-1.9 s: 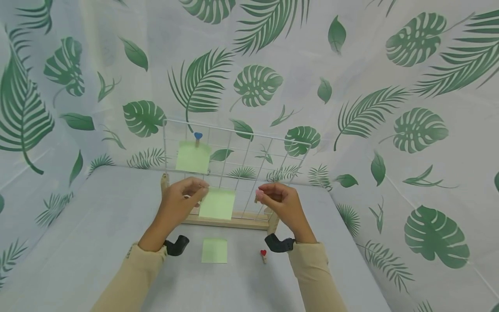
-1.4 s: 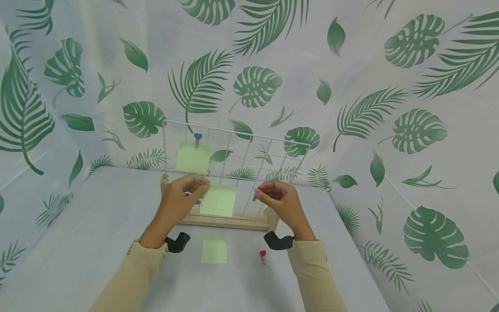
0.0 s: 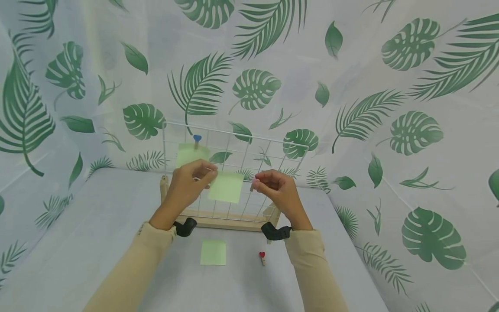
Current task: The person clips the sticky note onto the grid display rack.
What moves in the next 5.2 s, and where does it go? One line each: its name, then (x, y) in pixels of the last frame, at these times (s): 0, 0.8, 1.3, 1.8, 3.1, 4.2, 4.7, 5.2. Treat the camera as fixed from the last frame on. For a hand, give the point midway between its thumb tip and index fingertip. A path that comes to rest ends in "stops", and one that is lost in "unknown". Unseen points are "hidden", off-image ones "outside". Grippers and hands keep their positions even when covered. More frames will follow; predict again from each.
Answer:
light green sticky note: (226, 186) (229, 180) (230, 175) (230, 172) (230, 166) (231, 161) stops
pink heart wooden clip: (254, 185) (252, 174) (250, 169) (245, 163) (239, 150) stops
left hand: (225, 171) (228, 165) (228, 161) (228, 158) (230, 152) (222, 161) (221, 169) (220, 177)
right hand: (263, 182) (260, 170) (258, 166) (255, 160) (247, 147) (259, 155) (263, 165) (266, 174)

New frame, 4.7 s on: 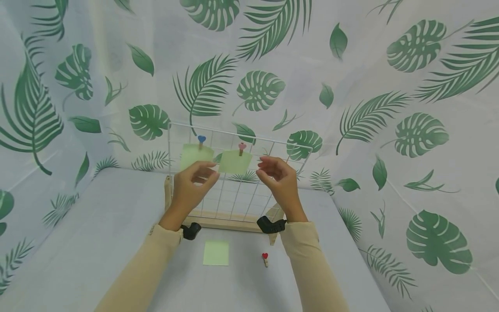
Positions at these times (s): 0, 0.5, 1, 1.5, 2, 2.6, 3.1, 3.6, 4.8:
left hand: (225, 170) (224, 178) (223, 186) (221, 193) (221, 200) (221, 206) (222, 211) (223, 216) (222, 227)
right hand: (267, 166) (270, 175) (272, 185) (274, 193) (275, 201) (275, 207) (275, 212) (275, 216) (275, 227)

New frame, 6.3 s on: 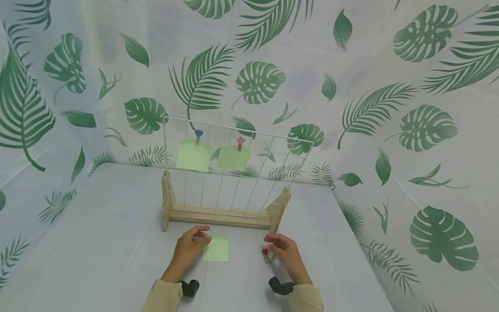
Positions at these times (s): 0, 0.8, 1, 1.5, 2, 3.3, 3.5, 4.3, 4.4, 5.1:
light green sticky note: (216, 250) (216, 250) (216, 250) (216, 250) (218, 250) (224, 240) (224, 240) (227, 238) (228, 238) (232, 237)
red heart wooden clip: (265, 254) (265, 254) (265, 254) (265, 254) (268, 253) (273, 238) (274, 237) (277, 233) (277, 233) (278, 230)
left hand: (218, 233) (217, 237) (217, 239) (216, 242) (217, 240) (223, 228) (224, 227) (228, 224) (228, 223) (234, 222)
right hand: (275, 242) (273, 249) (273, 250) (274, 253) (276, 250) (280, 237) (280, 236) (282, 232) (283, 231) (284, 228)

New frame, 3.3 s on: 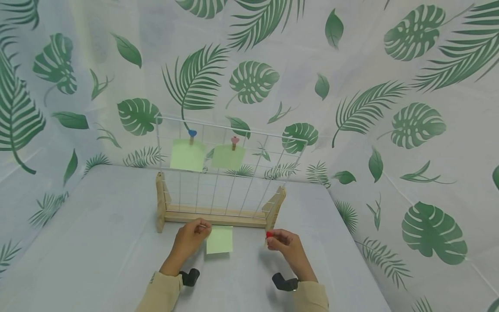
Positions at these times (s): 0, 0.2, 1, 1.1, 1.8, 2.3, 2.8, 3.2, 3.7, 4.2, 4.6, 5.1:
light green sticky note: (220, 240) (220, 239) (223, 238) (224, 238) (228, 237) (229, 234) (232, 230) (233, 228) (233, 223) (236, 218) (238, 214) (241, 210)
red heart wooden clip: (268, 237) (269, 236) (272, 232) (272, 231) (273, 228) (274, 225) (277, 222) (278, 219) (279, 216) (280, 209) (280, 207) (282, 204)
left hand: (219, 228) (220, 226) (223, 224) (224, 223) (229, 221) (231, 219) (233, 215) (235, 213) (235, 208) (236, 203) (238, 199) (242, 196)
right hand: (275, 236) (275, 234) (278, 230) (278, 230) (279, 226) (281, 223) (283, 220) (284, 217) (286, 214) (288, 208) (287, 205) (289, 201)

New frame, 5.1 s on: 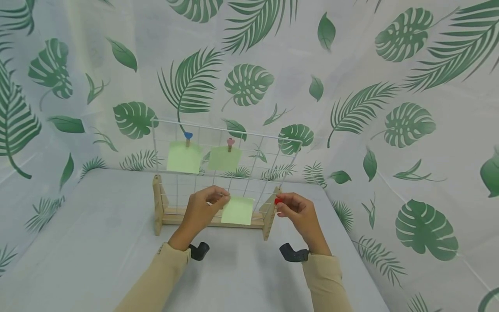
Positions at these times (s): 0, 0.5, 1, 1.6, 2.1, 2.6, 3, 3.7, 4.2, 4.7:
light green sticky note: (237, 211) (240, 206) (242, 200) (244, 195) (246, 189) (249, 186) (253, 183) (256, 179) (257, 175) (261, 171)
red heart wooden clip: (278, 204) (279, 200) (278, 196) (279, 191) (279, 188) (278, 185) (278, 181) (276, 176) (276, 170) (277, 164)
left hand: (238, 197) (239, 193) (241, 187) (244, 182) (246, 176) (249, 172) (253, 169) (255, 166) (257, 162) (260, 160)
right hand: (285, 201) (286, 197) (285, 194) (286, 188) (287, 185) (287, 182) (286, 179) (286, 173) (286, 167) (289, 162)

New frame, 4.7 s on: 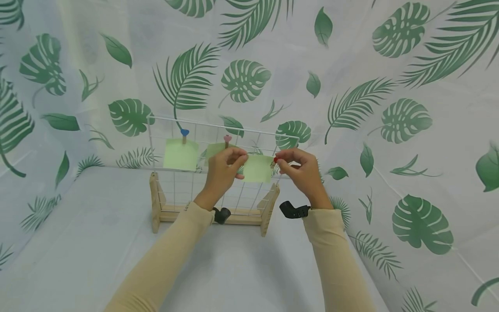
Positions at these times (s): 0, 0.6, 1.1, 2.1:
red heart wooden clip: (274, 161) (272, 157) (272, 151) hidden
right hand: (286, 159) (283, 154) (283, 149) unknown

